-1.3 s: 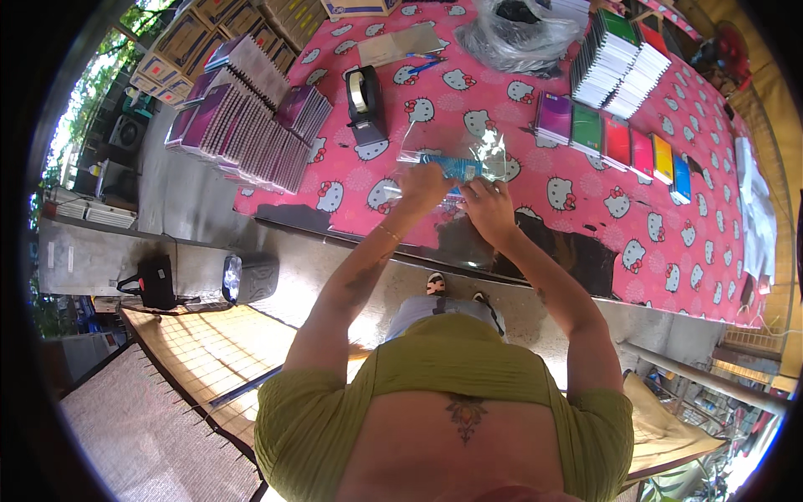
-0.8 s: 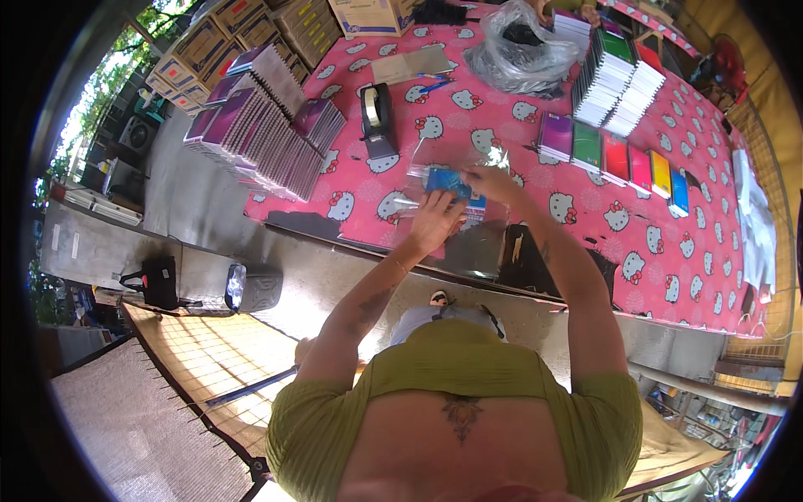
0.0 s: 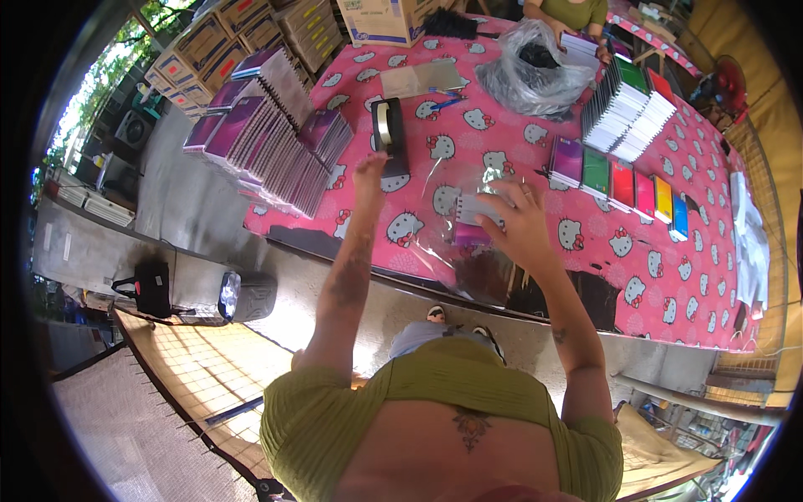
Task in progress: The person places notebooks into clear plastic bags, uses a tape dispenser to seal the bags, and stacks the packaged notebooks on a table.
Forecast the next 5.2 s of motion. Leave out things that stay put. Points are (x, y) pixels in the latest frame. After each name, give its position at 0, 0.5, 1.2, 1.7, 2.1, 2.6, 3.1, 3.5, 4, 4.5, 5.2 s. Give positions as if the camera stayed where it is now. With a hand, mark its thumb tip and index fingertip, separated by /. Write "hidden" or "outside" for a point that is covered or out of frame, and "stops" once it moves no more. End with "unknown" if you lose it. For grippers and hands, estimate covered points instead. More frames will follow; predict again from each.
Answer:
small spiral notebook bundle in clear plastic wrap: (479, 218) (462, 219) (474, 221) (475, 221) (472, 221) (475, 216) (473, 216) (477, 218) (478, 234) (485, 228) (469, 228)
left hand: (385, 156)/(386, 157) (452, 197)/(460, 189) (486, 202)/(488, 158) (471, 209)/(476, 193) (470, 216)/(471, 199) (380, 150)/(373, 149) (387, 166)/(384, 165) (475, 190)/(465, 187) (488, 231)/(483, 198) (468, 213)/(469, 197) (376, 170)/(376, 167)
right hand: (482, 219)/(483, 200) (454, 222)/(460, 197) (483, 244)/(481, 211) (483, 216)/(480, 196) (484, 218)/(486, 200) (486, 208)/(497, 189) (489, 207)/(503, 193) (485, 207)/(499, 191) (469, 247)/(446, 246) (492, 228)/(500, 203) (464, 227)/(472, 207)

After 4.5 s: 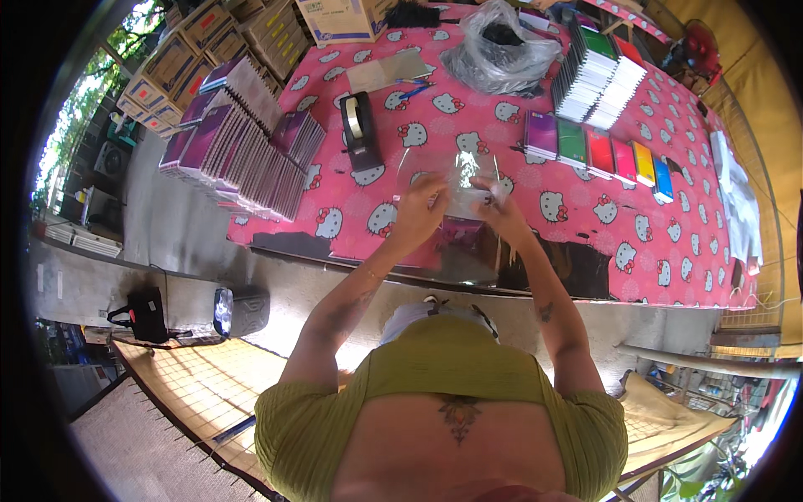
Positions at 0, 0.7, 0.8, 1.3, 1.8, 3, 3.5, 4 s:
small spiral notebook bundle in clear plastic wrap: (464, 210) (447, 210) (455, 208) (463, 208) stops
left hand: (445, 197)/(444, 181) (351, 167)/(351, 164) (362, 165)/(363, 160) (440, 182)/(447, 179) (478, 187)/(485, 151) (465, 195)/(460, 182) (356, 142)/(357, 145) (427, 174)/(420, 166)
right hand: (471, 209)/(477, 184) (442, 210)/(448, 189) (445, 209)/(452, 187) (472, 215)/(492, 182) (461, 231)/(461, 204) (472, 203)/(478, 180) stops

